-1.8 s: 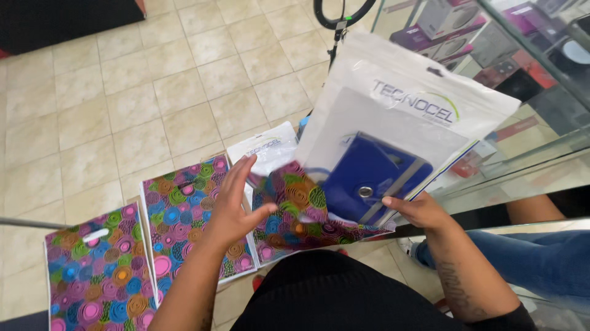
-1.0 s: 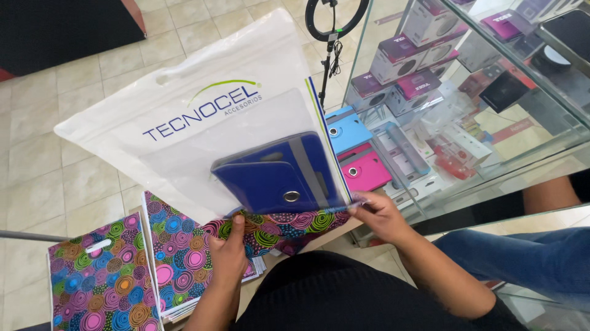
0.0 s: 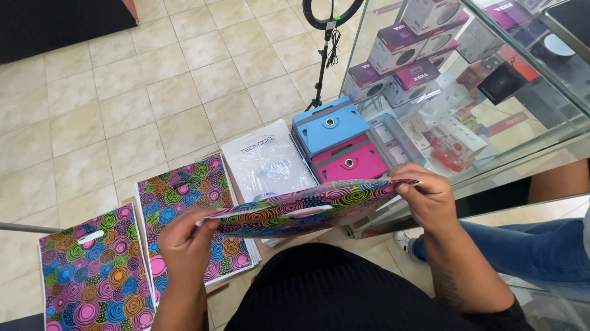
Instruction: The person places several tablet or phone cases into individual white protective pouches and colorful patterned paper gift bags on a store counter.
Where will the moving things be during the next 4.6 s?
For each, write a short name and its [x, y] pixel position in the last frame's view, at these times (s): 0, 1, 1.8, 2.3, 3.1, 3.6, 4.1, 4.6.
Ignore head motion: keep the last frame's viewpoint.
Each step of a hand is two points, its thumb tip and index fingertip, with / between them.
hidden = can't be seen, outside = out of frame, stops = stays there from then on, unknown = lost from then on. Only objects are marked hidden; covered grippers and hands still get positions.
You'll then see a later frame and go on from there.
colorful patterned gift bag: [309, 210] [309, 217] [327, 228] [336, 225] [322, 210] [293, 127] [225, 171] [86, 278]
left hand: [218, 217]/[216, 211] [244, 220]/[225, 187] [235, 232]/[225, 226] [218, 228]/[229, 221] [221, 232]/[231, 232] [290, 224]/[303, 200] [211, 236]/[203, 233] [111, 318]/[107, 330]
right hand: [397, 185]/[391, 182] [429, 207]/[411, 202] [439, 207]/[423, 200] [436, 206]/[421, 199] [397, 185]/[390, 186] [438, 112]/[418, 114] [382, 162]/[377, 146] [330, 210]/[322, 206]

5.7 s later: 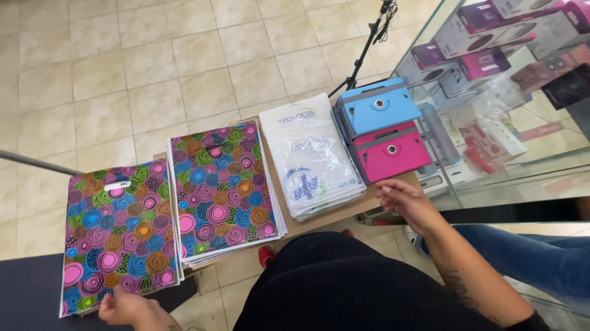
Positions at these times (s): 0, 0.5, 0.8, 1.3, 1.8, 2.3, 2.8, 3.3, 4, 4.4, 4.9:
colorful patterned gift bag: [120, 234] [164, 199] stops
pink tablet case: [391, 153] [391, 153] [394, 150] [399, 145] [406, 178] [411, 183] [397, 198] [416, 219] [398, 241] [398, 223] [414, 224]
white Tecnocel pouch: [311, 156] [311, 156] [309, 154] [305, 159] [298, 143] [339, 149] [330, 182] [354, 195] [351, 206] [342, 207] [382, 201]
left hand: [113, 282]/[104, 294] [271, 192]/[268, 190] [294, 185]/[279, 188] [271, 183]/[268, 177] [262, 183]/[261, 169] [273, 194]/[280, 183] [275, 191]/[277, 157] [312, 197]/[308, 196] [338, 214]/[323, 203] [340, 210]/[334, 201] [357, 219]/[364, 201]
right hand: [383, 192]/[374, 187] [413, 151]/[406, 165] [396, 166]/[404, 168] [401, 154]/[399, 161] [414, 180]/[414, 175] [419, 154]/[400, 142] [385, 194]/[383, 177] [390, 222]/[394, 202] [372, 238]/[372, 227] [366, 225]/[370, 212] [373, 228]/[383, 215]

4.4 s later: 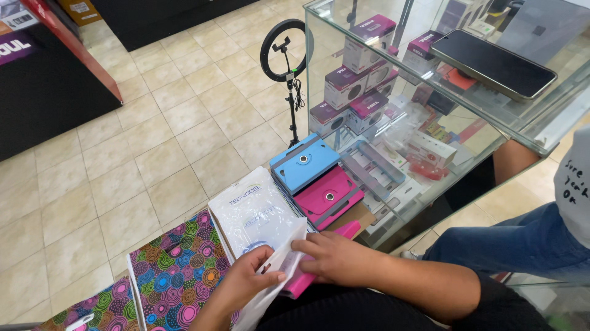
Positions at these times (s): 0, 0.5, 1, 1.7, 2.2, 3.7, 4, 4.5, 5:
pink tablet case: [309, 271] [316, 267] [317, 270] [345, 241] [310, 275] [282, 284] [287, 282] hidden hidden
white Tecnocel pouch: [275, 271] [300, 254] [284, 253] [321, 278] [308, 269] [284, 275] [290, 274] [299, 270] [308, 269]
left hand: [284, 273]/[276, 266] [291, 277]/[291, 258] [235, 280]/[247, 264] [285, 295]/[281, 294] [282, 294]/[292, 285] [249, 291]/[255, 286] [255, 288]/[261, 282] [268, 279]/[275, 272] [284, 277]/[294, 268]
right hand: [308, 279]/[307, 265] [311, 280]/[318, 264] [342, 265]/[334, 251] [380, 236]/[409, 207] [331, 264]/[322, 262] [325, 260]/[323, 256] stops

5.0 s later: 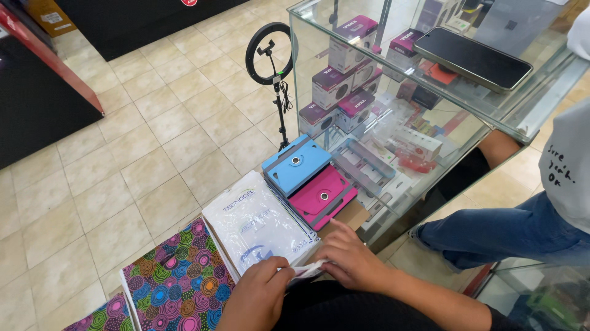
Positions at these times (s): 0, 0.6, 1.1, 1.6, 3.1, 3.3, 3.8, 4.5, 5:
white Tecnocel pouch: [306, 271] [307, 265] [300, 261] [298, 274] [278, 306] [292, 298] [292, 307] [301, 282] [281, 267]
left hand: [282, 282]/[292, 271] [291, 278]/[299, 269] [284, 268]/[281, 261] [279, 279]/[286, 268] [274, 254]/[287, 249] [295, 276]/[301, 274] unknown
right hand: [318, 264]/[316, 258] [315, 262]/[312, 259] [317, 256]/[309, 253] [314, 258]/[298, 265] [305, 314]/[292, 315] [311, 312]/[300, 314] [311, 312]/[286, 295] [291, 305]/[285, 305] [297, 252]/[286, 231]

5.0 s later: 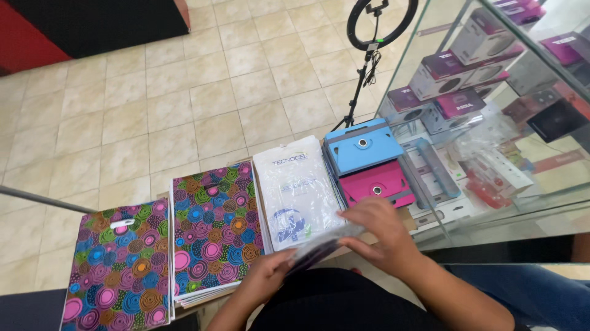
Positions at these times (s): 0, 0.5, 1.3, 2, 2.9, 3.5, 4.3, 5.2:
pink tablet case: [315, 252] [341, 228] [371, 220] [371, 226] [400, 214] [375, 196] [374, 218] [341, 207]
white Tecnocel pouch: [318, 246] [343, 196] [383, 197] [386, 195] [431, 189] [412, 169] [379, 180] [320, 177]
colorful patterned gift bag: [217, 228] [217, 228] [245, 192] [278, 219] [286, 214] [299, 206] [337, 248] [340, 242]
left hand: [294, 262]/[302, 250] [249, 205]/[259, 193] [244, 225]/[245, 204] [328, 228]/[320, 227] [319, 219]/[313, 207] [327, 229]/[316, 202] [304, 236]/[293, 189] [277, 222]/[278, 208]
right hand: [344, 242]/[341, 218] [352, 238]/[352, 233] [385, 224]/[384, 221] [379, 233]/[381, 228] [401, 231]/[410, 221] [364, 223]/[378, 208] [391, 241]/[388, 219] [396, 227]/[394, 224]

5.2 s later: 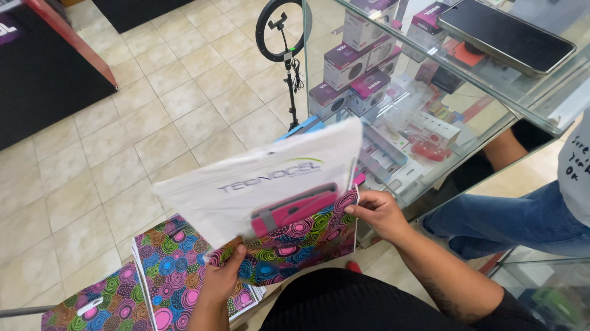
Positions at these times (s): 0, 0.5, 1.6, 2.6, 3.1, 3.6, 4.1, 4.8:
colorful patterned gift bag: [295, 241] [291, 241] [243, 177] hidden hidden outside [105, 320] [105, 320]
pink tablet case: [360, 177] [360, 177] [360, 177] [360, 177] [360, 177] [329, 185] [339, 196] [292, 219]
left hand: [242, 245]/[240, 231] [236, 247]/[248, 237] [267, 248]/[280, 243] unknown
right hand: [346, 210]/[344, 208] [352, 202]/[352, 201] [246, 173]/[256, 175] [340, 160]/[332, 159] [363, 162]/[336, 163] [349, 180]/[354, 191] [356, 211]/[361, 204] [305, 234]/[308, 224]

